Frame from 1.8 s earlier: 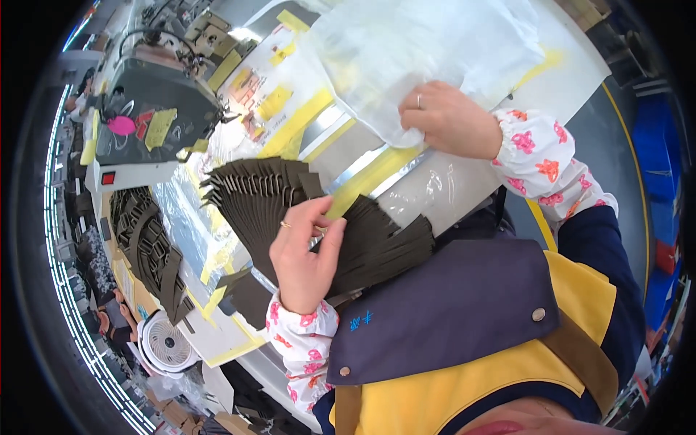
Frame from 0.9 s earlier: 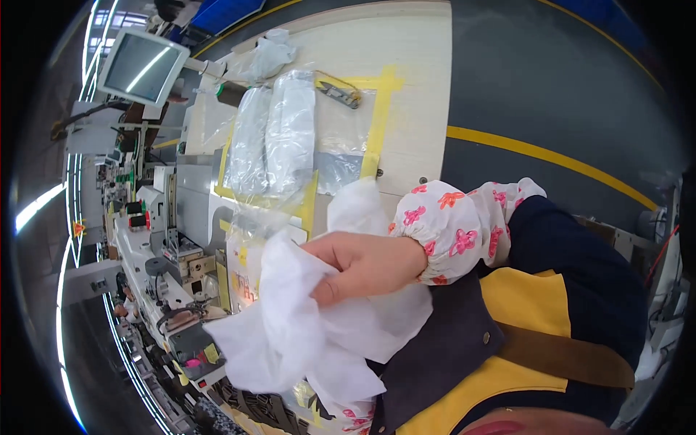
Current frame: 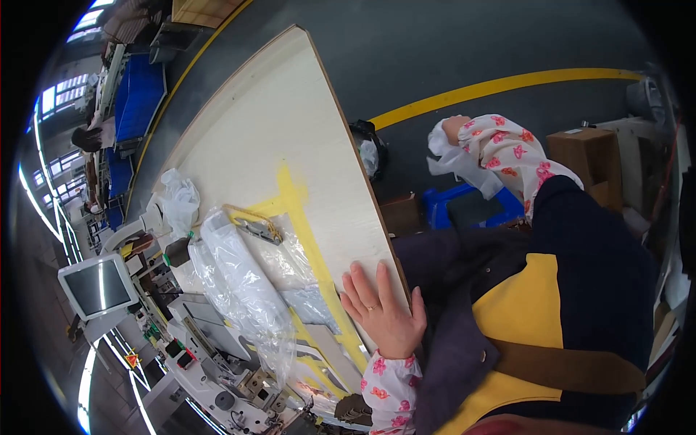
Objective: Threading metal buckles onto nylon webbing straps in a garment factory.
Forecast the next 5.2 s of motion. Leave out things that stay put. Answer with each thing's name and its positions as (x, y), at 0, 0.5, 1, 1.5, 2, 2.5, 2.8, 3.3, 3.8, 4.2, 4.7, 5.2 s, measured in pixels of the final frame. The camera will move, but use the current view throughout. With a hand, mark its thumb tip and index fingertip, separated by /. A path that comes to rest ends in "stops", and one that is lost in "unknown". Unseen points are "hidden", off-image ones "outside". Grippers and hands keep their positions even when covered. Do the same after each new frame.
crumpled white wrapping sheet: (457, 161) (352, 208) (372, 150) (349, 162) (373, 179) hidden hidden hidden hidden hidden hidden hidden
thread snips with yellow cord: (259, 229) (259, 229) (259, 229) (259, 229) (259, 229) (259, 229) (259, 229) (259, 229) (259, 229) (259, 229) (259, 229) (225, 226)
left hand: (414, 290)/(377, 262) (419, 292)/(394, 276) (397, 294)/(388, 283) (398, 291)/(381, 277) (404, 277)/(369, 254) (413, 430)/(394, 434) (426, 428)/(409, 428) outside outside/(433, 434) (440, 416)/(431, 417) (343, 389)/(318, 392) (334, 356)/(331, 354)
right hand: (446, 139)/(444, 133) (345, 167)/(350, 162) (356, 157)/(361, 149) (355, 188)/(358, 173) (362, 149)/(360, 157) (341, 243)/(321, 169) (339, 221)/(318, 169) (337, 210)/(317, 160) (326, 192)/(311, 146) (340, 195)/(324, 157) (277, 289)/(254, 281) (251, 182)/(239, 174)

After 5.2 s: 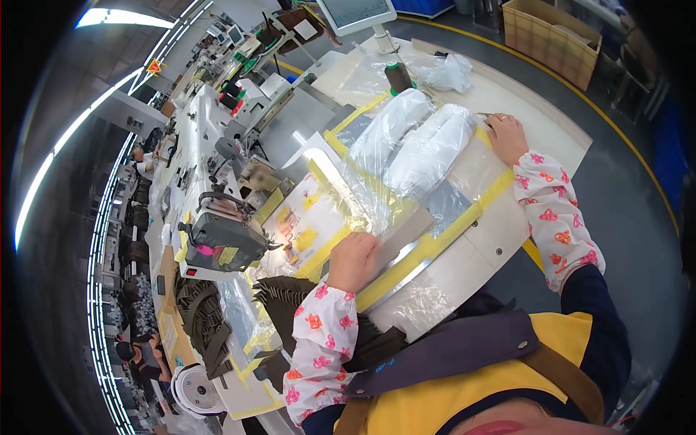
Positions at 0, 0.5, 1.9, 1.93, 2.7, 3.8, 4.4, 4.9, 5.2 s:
clear plastic bag of white rolls: (411, 150) (409, 152) (439, 177) (441, 178) (425, 203) (458, 119) (449, 139) (444, 126) (444, 126)
white wrapped roll of buckles: hidden hidden hidden hidden hidden (309, 246) (370, 182) (402, 197) (406, 150)
white wrapped roll of buckles: hidden hidden hidden hidden hidden (329, 189) (352, 162) (375, 185) (341, 192)
left hand: (377, 248)/(375, 245) (351, 203)/(352, 204) (415, 197)/(384, 167) (414, 200)/(383, 168) (405, 257)/(379, 218) (298, 251)/(314, 231) (378, 186)/(361, 175) (370, 193)/(374, 187) (322, 195)/(334, 185)
right hand: (485, 132)/(485, 121) (449, 113)/(459, 105) (451, 113)/(464, 120) (450, 112)/(464, 118) (417, 129)/(435, 129) (375, 147)/(377, 137) (484, 107)/(489, 95) (391, 183)/(390, 150) (405, 140)/(399, 118)

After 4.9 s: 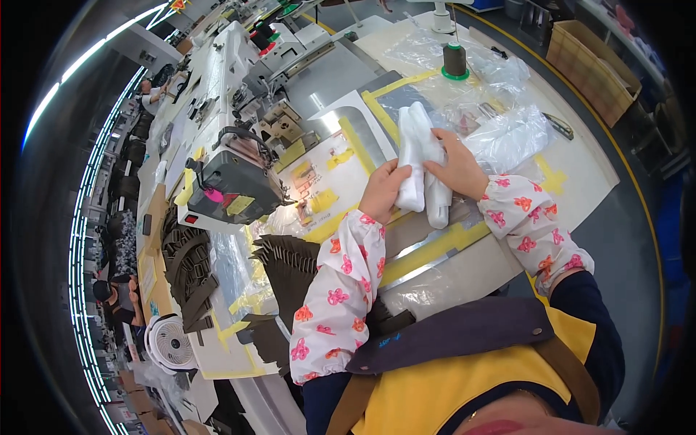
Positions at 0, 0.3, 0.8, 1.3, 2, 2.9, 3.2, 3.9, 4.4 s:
white wrapped roll of buckles: (435, 179) (444, 133) (446, 156) (415, 187) (407, 230) (403, 223) (405, 230) (417, 237) (431, 241)
white wrapped roll of buckles: (411, 161) (379, 160) (398, 123) (403, 135) stops
left hand: (406, 168)/(407, 162) (357, 158)/(371, 151) (383, 144)/(388, 126) (399, 218)/(400, 199) (401, 222)/(400, 199) (404, 229)/(392, 230) (413, 229)/(411, 230) (423, 229)/(420, 239) (434, 258)/(430, 262)
right hand: (428, 162)/(433, 129) (446, 123)/(444, 100) (456, 120)/(433, 124) (450, 149)/(427, 133) (411, 233)/(404, 193) (410, 237)/(403, 198) (416, 231)/(407, 199) (422, 234)/(409, 197) (426, 226)/(409, 217)

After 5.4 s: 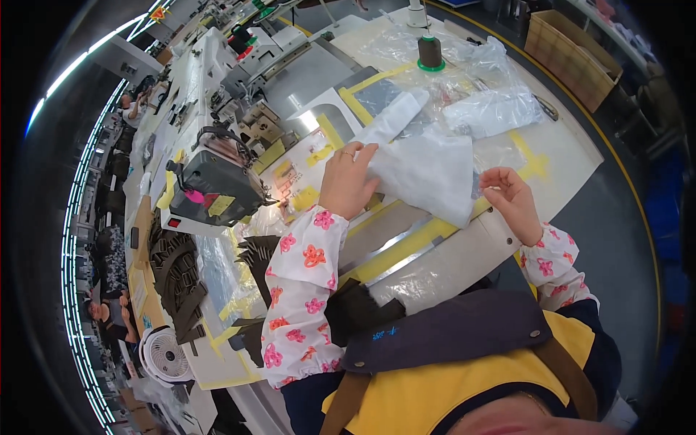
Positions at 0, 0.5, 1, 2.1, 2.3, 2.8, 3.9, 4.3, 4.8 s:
white wrapped roll of buckles: (422, 176) (415, 190) (407, 201) (427, 175) (429, 176) (432, 169) (424, 181) (423, 176) (413, 187)
left hand: (379, 180)/(377, 161) (409, 216)/(409, 196) (386, 240)/(392, 227) (433, 245)/(435, 223) (431, 258)/(431, 229) (393, 220)/(379, 206) (418, 257)/(419, 236) (424, 257)/(422, 245) (386, 240)/(389, 215)
right hand: (484, 193)/(482, 171) (414, 160)/(418, 139) (426, 132)/(431, 129) (469, 99)/(471, 101) (474, 101)/(475, 101) (477, 95)/(478, 95) (477, 100)/(479, 102) unknown

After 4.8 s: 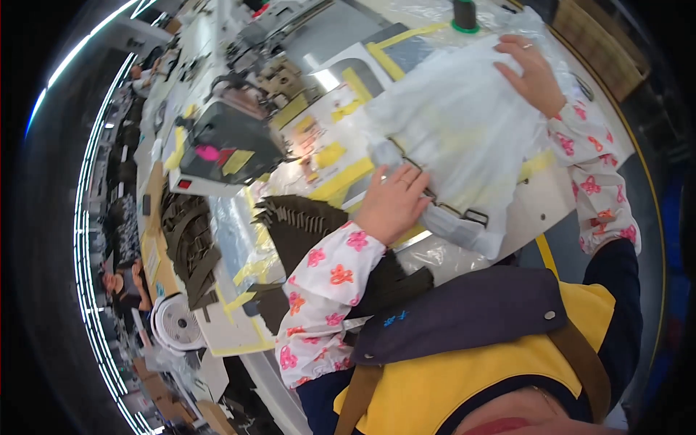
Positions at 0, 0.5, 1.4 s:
white wrapped roll of buckles: (455, 147) (470, 154) (442, 158)
left hand: (422, 200)/(427, 173) (384, 232)/(386, 224) (394, 210)/(393, 203)
right hand: (502, 63)/(501, 48) (509, 221)/(514, 214) (417, 176)/(416, 156)

